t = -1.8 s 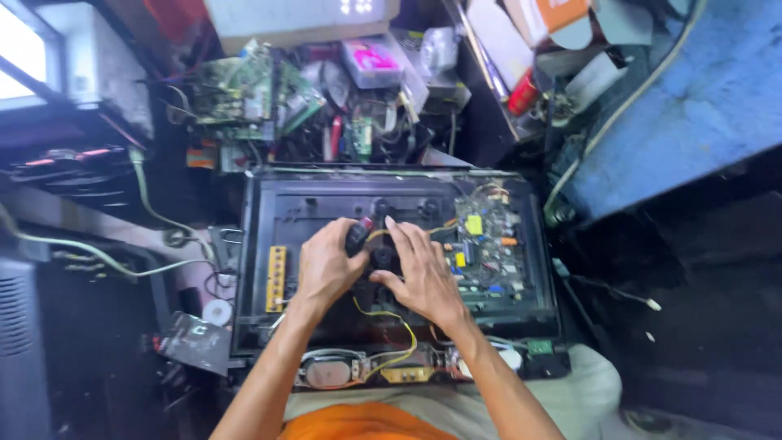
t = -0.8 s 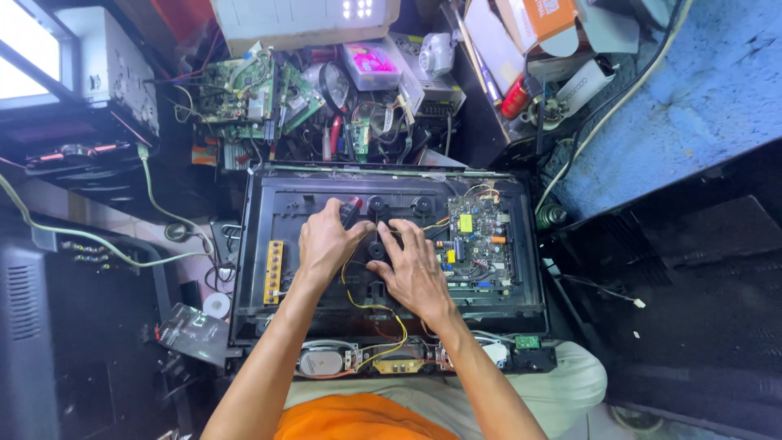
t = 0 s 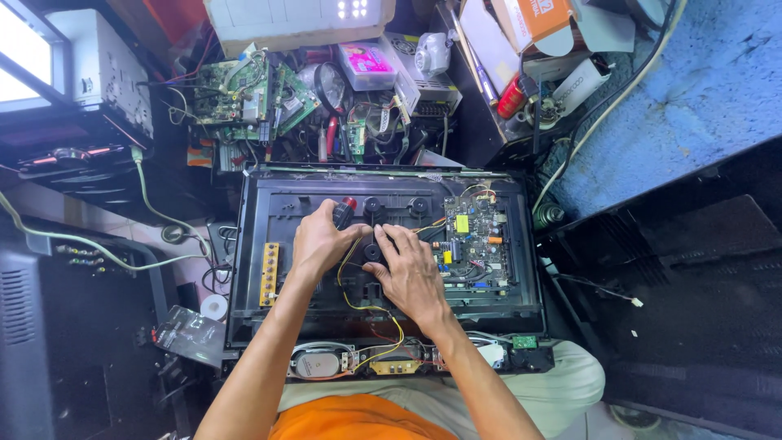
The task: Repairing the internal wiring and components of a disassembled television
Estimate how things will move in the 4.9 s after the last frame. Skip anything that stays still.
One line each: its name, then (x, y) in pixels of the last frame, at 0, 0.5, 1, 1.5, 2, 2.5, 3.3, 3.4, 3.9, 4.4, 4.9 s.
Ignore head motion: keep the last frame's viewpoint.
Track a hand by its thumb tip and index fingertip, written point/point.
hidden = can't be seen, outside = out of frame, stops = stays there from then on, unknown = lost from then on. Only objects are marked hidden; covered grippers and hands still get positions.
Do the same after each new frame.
right hand: (363, 266)/(375, 228) (363, 263)/(375, 226) (365, 263)/(376, 226) (403, 240)/(402, 219) (495, 199)/(493, 191) (494, 203)/(495, 196) (487, 203)/(492, 199) (487, 203)/(492, 198) (498, 215)/(506, 203) (475, 278)/(488, 250) (478, 282)/(480, 262)

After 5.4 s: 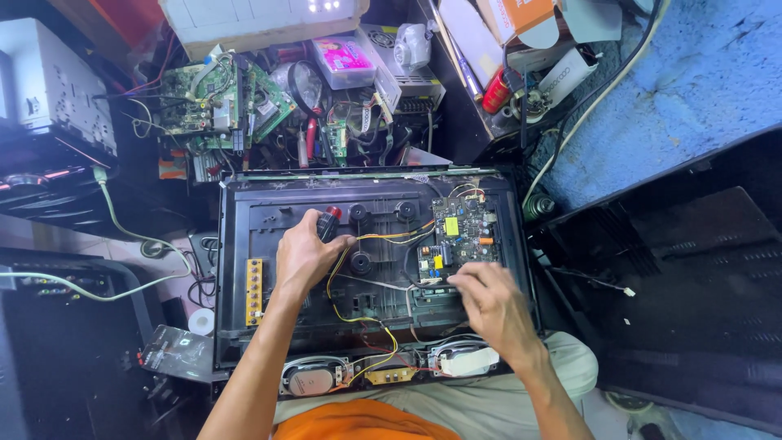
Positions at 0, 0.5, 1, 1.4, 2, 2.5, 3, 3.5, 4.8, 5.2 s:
red and black screwdriver: (325, 229) (326, 227) (327, 228) (327, 228) (327, 229) (327, 229) (327, 229) (327, 230) (326, 255) (326, 255)
left hand: (353, 241)/(327, 225) (352, 239)/(327, 227) (352, 239)/(327, 227) (352, 241)/(328, 225) (354, 241)/(329, 225) (353, 241)/(327, 223) (349, 236)/(326, 215) (350, 236)/(323, 216) (414, 284)/(415, 278) (421, 288)/(418, 283)
right hand: (459, 286)/(451, 285) (451, 295)/(445, 285) (439, 295)/(440, 278) (441, 291)/(440, 274) (454, 283)/(441, 276) (456, 281)/(450, 278) (449, 289)/(446, 285) (439, 300)/(440, 290) (457, 293)/(451, 286) (446, 300)/(445, 285)

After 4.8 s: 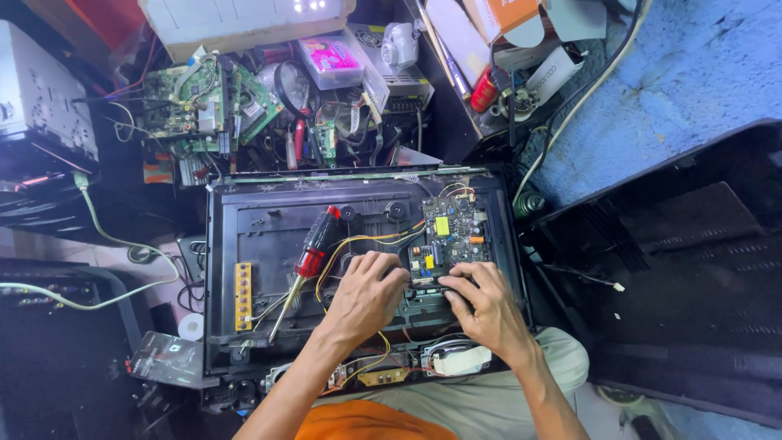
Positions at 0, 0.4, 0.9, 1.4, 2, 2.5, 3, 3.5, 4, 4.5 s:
right hand: (448, 291)/(442, 284) (437, 298)/(437, 283) (448, 284)/(442, 277) (442, 280)/(445, 280) (492, 276)/(482, 267) (470, 286)/(469, 282) (465, 290)/(463, 285) (466, 292)/(461, 292) (472, 291)/(481, 288) (465, 305)/(459, 293)

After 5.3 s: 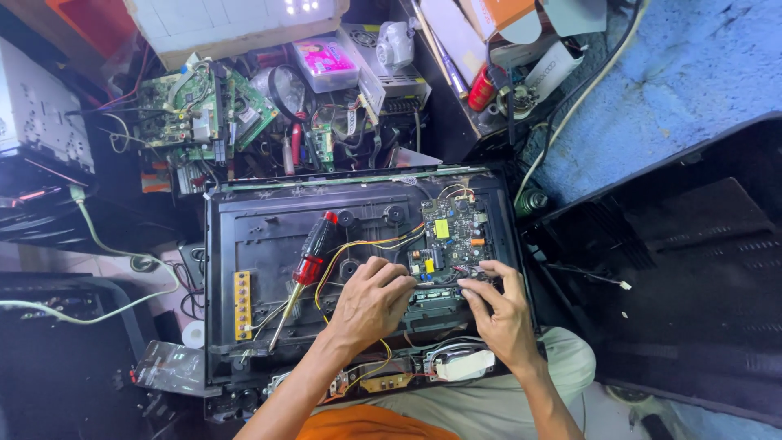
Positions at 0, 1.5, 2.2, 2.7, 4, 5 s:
black sleeved cable: (434, 285) (447, 281) (447, 281) (449, 281) (442, 285) (440, 294)
left hand: (409, 291)/(415, 283) (441, 290)/(437, 291) (442, 274)/(438, 277) (442, 276)/(437, 280) (430, 300)/(438, 286) (418, 300)/(420, 299)

